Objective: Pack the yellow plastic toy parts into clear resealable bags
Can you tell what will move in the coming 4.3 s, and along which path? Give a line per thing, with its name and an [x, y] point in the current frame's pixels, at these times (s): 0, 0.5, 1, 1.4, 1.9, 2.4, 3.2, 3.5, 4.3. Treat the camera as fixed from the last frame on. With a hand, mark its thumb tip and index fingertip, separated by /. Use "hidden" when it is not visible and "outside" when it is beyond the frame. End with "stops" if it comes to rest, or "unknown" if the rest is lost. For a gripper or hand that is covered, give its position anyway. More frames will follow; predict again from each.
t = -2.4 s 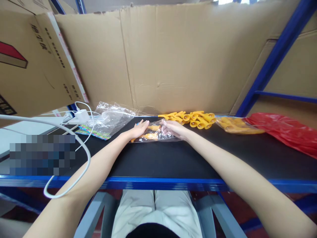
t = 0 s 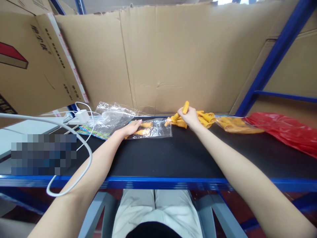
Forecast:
yellow plastic toy horn: [178, 114] [164, 123] [168, 123] [162, 123] [156, 125] [154, 125] [152, 125] [150, 126] [145, 127]
right hand: [179, 112]/[179, 112] [168, 119]/[168, 121] [172, 118]/[171, 120] [168, 121]/[165, 120] [164, 124]/[163, 128] [163, 125]/[165, 132] [162, 125]/[164, 128] [166, 120]/[162, 128] [160, 130]/[159, 129]

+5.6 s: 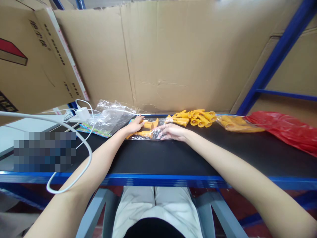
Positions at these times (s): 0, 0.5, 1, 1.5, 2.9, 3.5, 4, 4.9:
yellow plastic toy horn: [179, 122] [179, 122] [179, 122] [175, 121] [162, 122] [160, 125] [160, 124] [151, 126]
right hand: [161, 135]/[153, 130] [160, 133]/[153, 128] [159, 131]/[153, 124] [176, 125]/[177, 122] [166, 118]/[165, 119] [168, 119]/[167, 123] [169, 120]/[171, 121] [165, 126]/[167, 134]

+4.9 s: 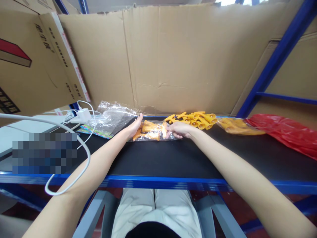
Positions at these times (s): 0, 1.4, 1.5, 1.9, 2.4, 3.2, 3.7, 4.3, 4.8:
clear resealable bag with colorful header: [154, 131] [147, 128] [147, 128] [147, 127] [146, 128] [149, 129] [151, 130] stops
yellow plastic toy horn: hidden [175, 133] [175, 134] [178, 133] [176, 129] [163, 128] [158, 128] [154, 130] hidden
right hand: [165, 128]/[168, 136] [170, 125]/[175, 127] [169, 127]/[172, 124] [177, 128]/[173, 127] [186, 128]/[184, 129] [170, 130]/[171, 130] [167, 131]/[168, 131] [163, 132]/[162, 131] [164, 127]/[174, 132]

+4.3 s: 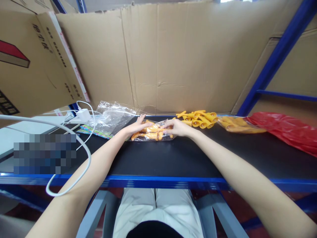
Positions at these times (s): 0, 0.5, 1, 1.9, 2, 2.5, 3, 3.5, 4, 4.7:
clear resealable bag with colorful header: [153, 131] [153, 131] [155, 130] [152, 131] [152, 131] [148, 138] [150, 143] [153, 140] stops
left hand: [151, 124]/[147, 115] [151, 124]/[149, 115] [156, 123]/[154, 125] [148, 122]/[150, 118] [147, 123]/[151, 118] [141, 119]/[141, 120] [144, 122]/[143, 125] [143, 121]/[142, 121] [144, 125]/[141, 123] [138, 128]/[140, 129]
right hand: [163, 131]/[162, 130] [165, 126]/[174, 131] [165, 122]/[169, 124] [165, 123]/[165, 131] [166, 121]/[164, 129] [170, 121]/[170, 122] [168, 125]/[169, 128] [170, 123]/[171, 123] [171, 126]/[168, 122] [173, 127]/[170, 130]

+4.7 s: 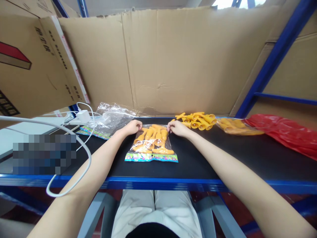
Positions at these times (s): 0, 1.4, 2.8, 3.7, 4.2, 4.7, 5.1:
clear resealable bag with colorful header: [152, 142] [156, 148] hidden hidden [244, 123] stops
left hand: [137, 129]/[139, 131] [149, 124]/[151, 127] [140, 123]/[143, 126] [142, 125]/[146, 126] [143, 126]/[146, 126] [129, 126]/[127, 117] [122, 125]/[124, 118]
right hand: [172, 129]/[169, 131] [167, 134]/[166, 134] unknown

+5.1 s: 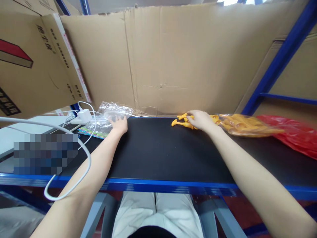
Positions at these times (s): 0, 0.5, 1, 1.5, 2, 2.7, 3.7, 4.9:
clear resealable bag with colorful header: [112, 120] [120, 113] [153, 126] [151, 125] [151, 126] [156, 127] [164, 130] [156, 126]
yellow plastic toy horn: [183, 124] [183, 124] [183, 124] [182, 124] [179, 127] [166, 128] [158, 132] [146, 130]
left hand: [124, 125]/[125, 117] [129, 115]/[134, 106] [146, 131]/[157, 128] [147, 133]/[156, 128] [146, 134]/[156, 128] [144, 123]/[146, 118] [145, 121]/[145, 118] [138, 126]/[141, 121]
right hand: [188, 116]/[187, 114] [188, 121]/[188, 124] [187, 126]/[189, 127] [188, 127]/[188, 127] [185, 128]/[184, 126] [173, 131]/[172, 127] [169, 136]/[166, 132] [186, 126]/[185, 122]

